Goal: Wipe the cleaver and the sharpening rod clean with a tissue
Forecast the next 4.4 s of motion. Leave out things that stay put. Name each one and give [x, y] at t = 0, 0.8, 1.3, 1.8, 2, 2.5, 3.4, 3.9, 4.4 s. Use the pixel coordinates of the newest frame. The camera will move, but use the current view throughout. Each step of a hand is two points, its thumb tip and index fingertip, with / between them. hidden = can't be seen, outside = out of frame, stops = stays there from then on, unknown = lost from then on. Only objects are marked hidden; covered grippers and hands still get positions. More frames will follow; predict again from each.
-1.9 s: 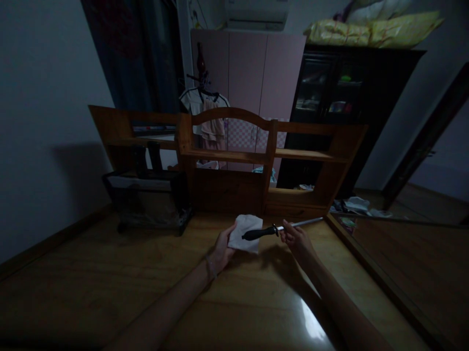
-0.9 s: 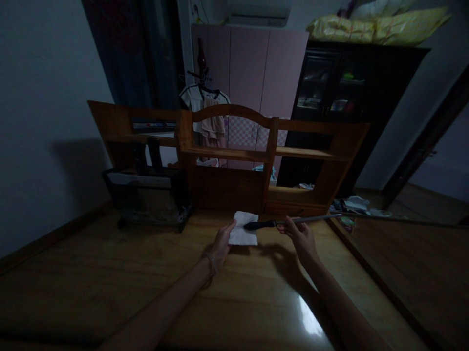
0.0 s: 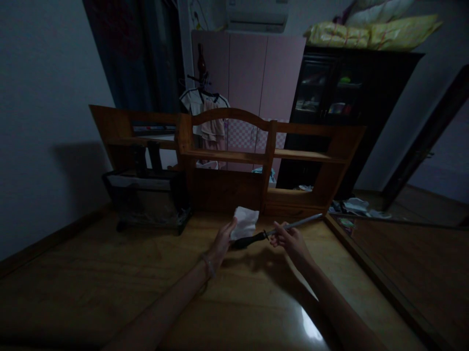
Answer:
sharpening rod with black handle: [269, 233] [278, 234] [284, 233] [279, 237] [278, 237] [281, 235] [283, 235] [291, 231] [291, 228]
white tissue: [245, 222] [271, 243] [271, 244] [269, 246] [268, 245] [254, 233] [270, 243] [269, 238] [256, 240]
left hand: [237, 219]/[246, 220] [265, 256]/[274, 240] [261, 258]/[275, 244] [267, 264]/[281, 248] [266, 263]/[279, 246] [250, 236]/[260, 231] [266, 254]/[279, 247] [264, 250]/[276, 238] [251, 233]/[259, 233]
right hand: [278, 225]/[278, 232] [278, 226]/[281, 234] [288, 222]/[291, 231] [281, 226]/[283, 235] [281, 225]/[284, 234] [285, 223]/[288, 231] [288, 223]/[290, 232] [296, 221]/[297, 229] [296, 220]/[299, 227]

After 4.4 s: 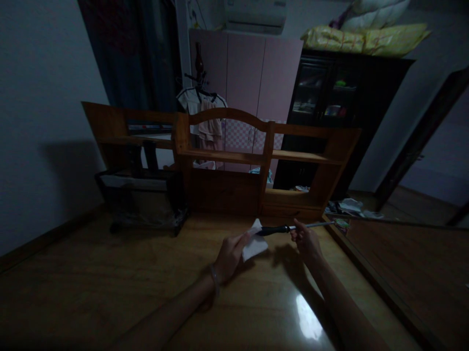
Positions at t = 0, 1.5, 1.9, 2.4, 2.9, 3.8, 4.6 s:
sharpening rod with black handle: [289, 229] [276, 228] [273, 240] [266, 245] [267, 250] [266, 247] [263, 245]
white tissue: [254, 241] [245, 235] [242, 234] [256, 243] [258, 245] [261, 244] [256, 233]
left hand: [249, 234]/[257, 234] [240, 228]/[246, 230] [236, 221]/[244, 225] [254, 240]/[258, 233] [259, 252]/[259, 252] [260, 248]/[261, 250] [255, 241]/[255, 240]
right hand: [294, 221]/[297, 227] [286, 222]/[286, 226] [278, 228]/[280, 235] [269, 231]/[269, 239] [269, 233]/[269, 243] stops

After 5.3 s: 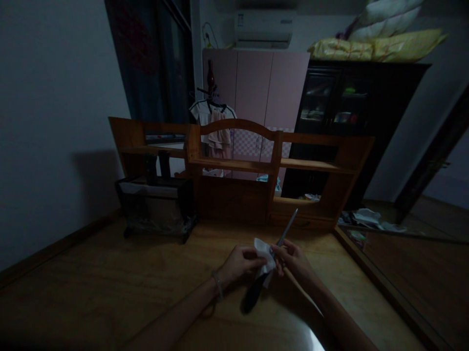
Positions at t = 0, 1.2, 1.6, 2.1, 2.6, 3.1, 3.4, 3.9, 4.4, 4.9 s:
sharpening rod with black handle: [271, 263] [279, 254] [272, 264] [271, 258] [278, 256] [269, 262] [270, 256] [274, 257] stops
white tissue: [265, 257] [262, 250] [263, 258] [260, 253] [260, 248] [263, 254] [263, 254] [261, 249] [266, 257] [264, 256]
left hand: [268, 262]/[269, 260] [263, 254]/[265, 249] [267, 261]/[269, 259] [264, 256]/[267, 252] [258, 243]/[262, 245] [266, 258]/[267, 256] [265, 256]/[266, 253] [260, 250]/[264, 249] [268, 259]/[271, 258] [268, 259]/[272, 254]
right hand: [274, 247]/[274, 254] [281, 239]/[281, 247] [275, 245]/[272, 253] [276, 243]/[273, 253] [280, 241]/[279, 247] [276, 247]/[275, 255] stops

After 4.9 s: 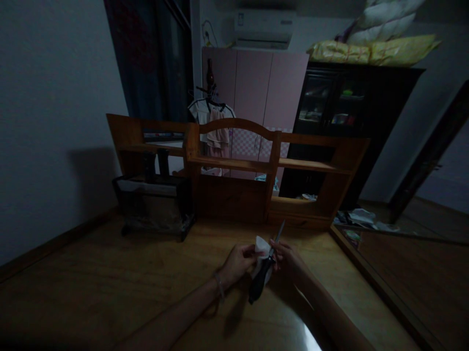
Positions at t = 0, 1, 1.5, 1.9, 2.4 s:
left hand: [266, 256]/[269, 252] [259, 247]/[262, 245] [262, 252]/[265, 250] [256, 243]/[260, 242] unknown
right hand: [273, 241]/[270, 250] [278, 238]/[279, 250] [277, 241]/[282, 250] [276, 241]/[276, 252] [275, 241]/[273, 247]

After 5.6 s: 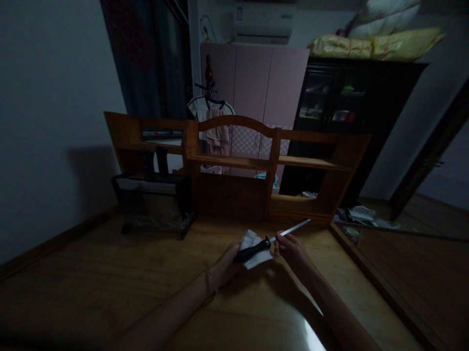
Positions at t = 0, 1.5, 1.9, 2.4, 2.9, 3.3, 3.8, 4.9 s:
sharpening rod with black handle: [270, 241] [266, 257] [264, 254] [264, 257] [264, 257] [263, 258] [269, 257] [269, 256]
white tissue: hidden [261, 255] [260, 251] [252, 246] [258, 247] [255, 246] [257, 242] hidden
right hand: [279, 235]/[277, 239] [272, 244]/[272, 250] [271, 243]/[272, 249] [270, 243]/[271, 251] [272, 243]/[271, 252] [273, 243]/[272, 252] [279, 237]/[278, 245] [278, 236]/[275, 247]

